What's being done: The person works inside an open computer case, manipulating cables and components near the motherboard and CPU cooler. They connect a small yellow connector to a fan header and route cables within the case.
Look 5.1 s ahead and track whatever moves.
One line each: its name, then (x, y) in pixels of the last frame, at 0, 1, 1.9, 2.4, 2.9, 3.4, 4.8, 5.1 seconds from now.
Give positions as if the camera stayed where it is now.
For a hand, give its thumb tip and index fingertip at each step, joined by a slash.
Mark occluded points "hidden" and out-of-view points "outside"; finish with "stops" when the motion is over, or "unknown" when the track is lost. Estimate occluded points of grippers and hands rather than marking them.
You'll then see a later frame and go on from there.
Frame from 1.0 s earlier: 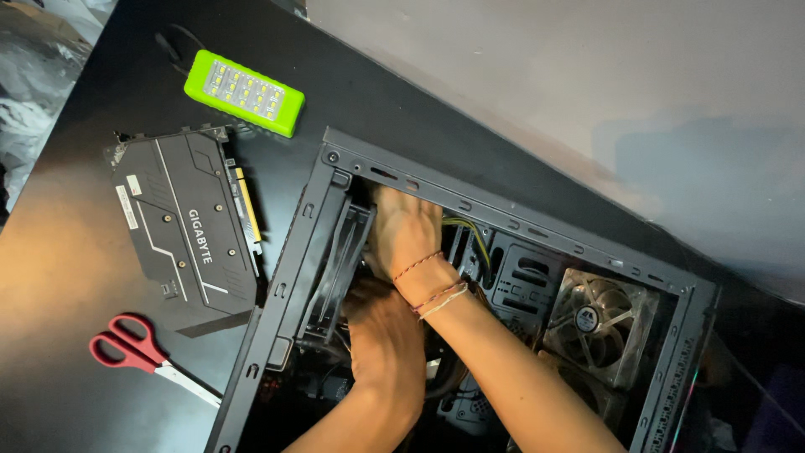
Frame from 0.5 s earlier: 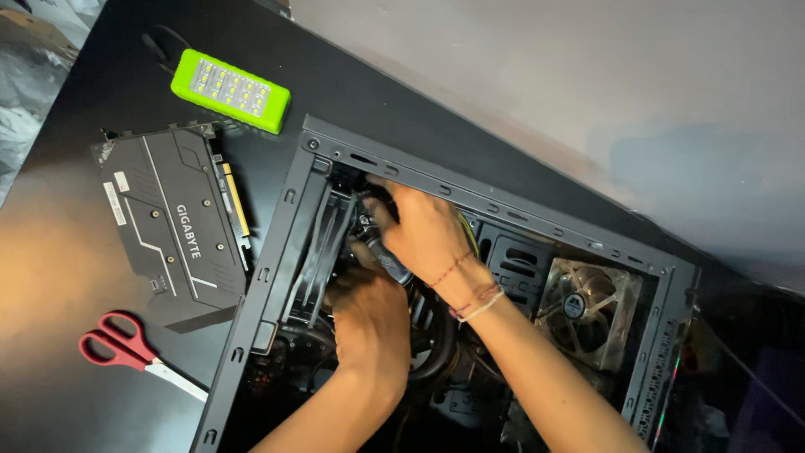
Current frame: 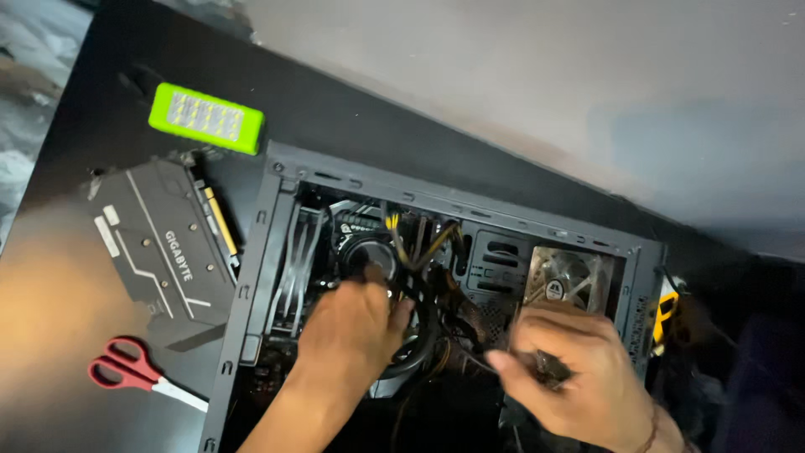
thin black fan cable: (475, 359) (475, 401) (427, 415) (437, 415) hidden hidden hidden hidden
left hand: (406, 304)/(375, 312) (402, 401)/(415, 366) outside/(392, 440) outside (229, 192)/(265, 192) (249, 174)/(271, 182) (255, 189)/(269, 194) (257, 189)/(270, 196)
right hand: (463, 356)/(495, 362) (495, 431)/outside (468, 446)/outside (460, 399)/(476, 393) (380, 256)/(377, 239) (381, 253)/(376, 264) (361, 249)/(381, 250) (371, 251)/(384, 238)

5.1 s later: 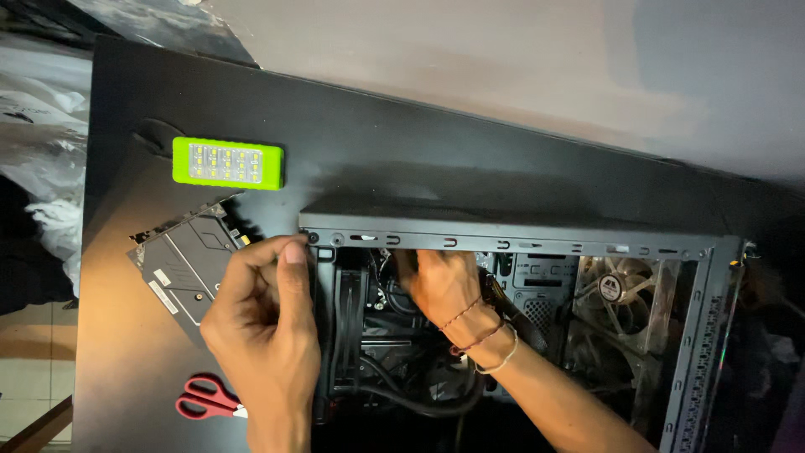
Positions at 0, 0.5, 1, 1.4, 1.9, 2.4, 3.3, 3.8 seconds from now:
yellow and black cable: hidden hidden hidden (492, 258) (470, 253) (470, 254) hidden hidden
left hand: (292, 258)/(304, 258) (288, 260)/(301, 260) (288, 260)/(301, 262) (285, 262)/(301, 262) (284, 272)/(301, 273) (281, 269)/(301, 269) (288, 251)/(305, 251) (291, 249)/(306, 249)
right hand: (404, 260)/(415, 247) (407, 264)/(413, 257) (402, 263)/(408, 246) (402, 269)/(402, 281) (386, 256)/(393, 282) (388, 242)/(406, 265) (442, 243)/(434, 239) (421, 291)/(422, 272)

